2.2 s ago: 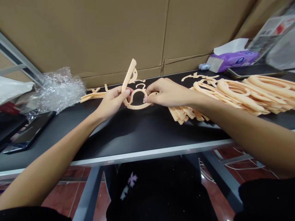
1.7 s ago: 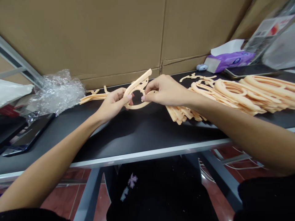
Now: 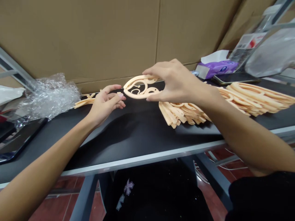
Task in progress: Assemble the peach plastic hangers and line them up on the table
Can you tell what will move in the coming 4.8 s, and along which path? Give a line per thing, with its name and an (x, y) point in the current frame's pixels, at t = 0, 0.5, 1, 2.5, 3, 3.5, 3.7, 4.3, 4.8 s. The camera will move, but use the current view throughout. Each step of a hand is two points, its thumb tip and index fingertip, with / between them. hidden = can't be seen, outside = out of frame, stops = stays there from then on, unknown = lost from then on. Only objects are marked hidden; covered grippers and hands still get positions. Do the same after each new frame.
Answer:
peach folding hanger: (142, 87) (184, 87) (184, 84) (150, 116) stops
peach hanger arm: hidden hidden hidden hidden hidden hidden hidden (102, 101) (115, 106)
small peach hanger clip: hidden hidden hidden hidden hidden hidden (156, 59) (135, 96) (147, 84)
left hand: (128, 97)/(123, 90) (134, 107)/(130, 99) (135, 105)/(133, 104) (137, 115)/(140, 115) (108, 96)/(109, 95) (82, 104)/(87, 100) (92, 105)/(95, 97) (101, 103)/(106, 100) (109, 109)/(116, 106)
right hand: (148, 97)/(141, 78) (177, 93)/(193, 87) (181, 95)/(194, 87) (184, 71)/(185, 66) (197, 84)/(200, 83) unknown

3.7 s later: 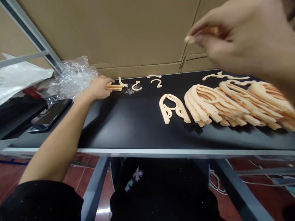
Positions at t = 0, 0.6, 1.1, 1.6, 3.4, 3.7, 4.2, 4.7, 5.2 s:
peach hanger hook: (156, 82) (156, 82) (156, 82) (154, 81) hidden (155, 72) (154, 76) (152, 84) (152, 87)
peach hanger arm: hidden (120, 87) (132, 93) (134, 94) (128, 106) (129, 105) (131, 102) (146, 107) (148, 108)
small peach hanger clip: (197, 36) (160, 84) (171, 73) hidden hidden hidden hidden hidden hidden
left hand: (110, 90)/(113, 83) (119, 89)/(124, 86) (127, 96)/(133, 94) (128, 97)/(136, 92) (126, 103)/(138, 96) (131, 95)/(133, 94) (137, 111)/(137, 109) (147, 109)/(145, 110) (145, 109)/(146, 112)
right hand: (193, 39)/(186, 38) (168, 85)/(155, 80) (175, 73)/(167, 75) (155, 85)/(159, 79) unknown

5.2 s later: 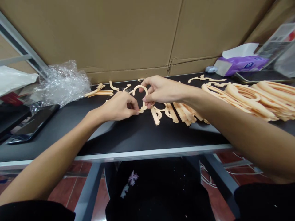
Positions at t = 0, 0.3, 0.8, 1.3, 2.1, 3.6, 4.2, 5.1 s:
peach hanger arm: (140, 111) (140, 111) (140, 112) (140, 111) (140, 111) (141, 113) (140, 108) (135, 103)
left hand: (137, 112)/(137, 115) (137, 112)/(138, 115) (136, 112)/(138, 115) (137, 111)/(138, 114) (136, 111)/(139, 115) (139, 112)/(139, 116) (136, 110)/(136, 112) (137, 103)/(139, 103)
right hand: (144, 104)/(139, 96) (145, 105)/(141, 96) (144, 106)/(142, 95) (146, 103)/(142, 92) (145, 106)/(142, 96) (150, 106)/(143, 97) (146, 103)/(141, 96) (217, 83)/(212, 81)

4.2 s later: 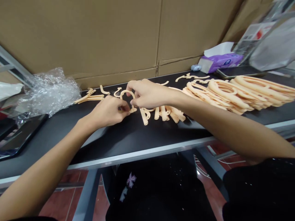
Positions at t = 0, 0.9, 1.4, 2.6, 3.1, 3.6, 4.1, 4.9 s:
peach hanger hook: (129, 95) (136, 93) (136, 93) (125, 83) (96, 72) (93, 71) (90, 70) (92, 71)
peach hanger arm: (132, 110) (127, 106) (127, 106) (122, 100) hidden hidden hidden hidden
peach hanger arm: hidden hidden hidden hidden (88, 103) (88, 103) (86, 104) (94, 103)
left hand: (127, 113)/(128, 115) (128, 106)/(130, 105) (127, 107)/(130, 106) (121, 101)/(123, 99) (99, 92)/(99, 88) (95, 91)/(96, 87) (95, 92)/(98, 88) (97, 92)/(98, 89)
right hand: (136, 105)/(130, 99) (202, 81)/(198, 80) (196, 74)/(196, 73) unknown

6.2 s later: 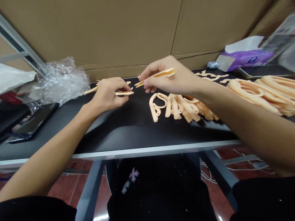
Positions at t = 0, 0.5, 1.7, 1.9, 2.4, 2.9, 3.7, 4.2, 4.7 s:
peach hanger hook: (124, 93) (125, 95) (126, 97) (127, 97) (127, 95) (126, 92) (121, 88) (123, 90) (120, 86)
peach hanger arm: (157, 76) (155, 82) (160, 81) (159, 83) (162, 80) (165, 75) (165, 69) (163, 79) (168, 69)
left hand: (129, 95)/(131, 95) (129, 94)/(134, 96) (130, 90)/(134, 93) (130, 92)/(134, 92) (128, 92)/(132, 91) (129, 90)/(132, 92) (132, 87)/(128, 94) stops
right hand: (140, 85)/(140, 86) (144, 89)/(137, 92) (143, 88)/(137, 93) (142, 91)/(135, 93) (145, 88)/(136, 92) (142, 85)/(138, 90) (137, 83)/(134, 80) (140, 88)/(137, 94) (141, 81)/(136, 84)

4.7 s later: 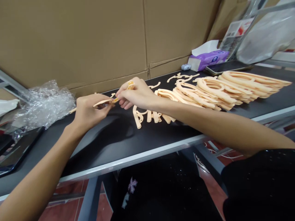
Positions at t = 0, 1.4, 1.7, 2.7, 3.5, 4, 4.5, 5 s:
peach hanger hook: (102, 103) (103, 80) (105, 84) (108, 86) (109, 101) (114, 100) (108, 87) (105, 76)
peach hanger arm: (125, 90) (125, 85) (126, 85) (138, 77) (136, 79) (135, 75) (136, 76) (134, 73)
left hand: (114, 103)/(114, 104) (106, 98)/(110, 94) (112, 100)/(114, 100) (110, 98)/(114, 96) (115, 99)/(115, 97) (113, 101)/(117, 99) (115, 101)/(119, 105) (114, 97)/(117, 97)
right hand: (119, 96)/(116, 98) (130, 77)/(128, 69) (127, 76)/(127, 67) (112, 91)/(116, 100) (115, 94)/(117, 99) (116, 93)/(119, 99) (119, 95)/(123, 98) (118, 93)/(121, 97)

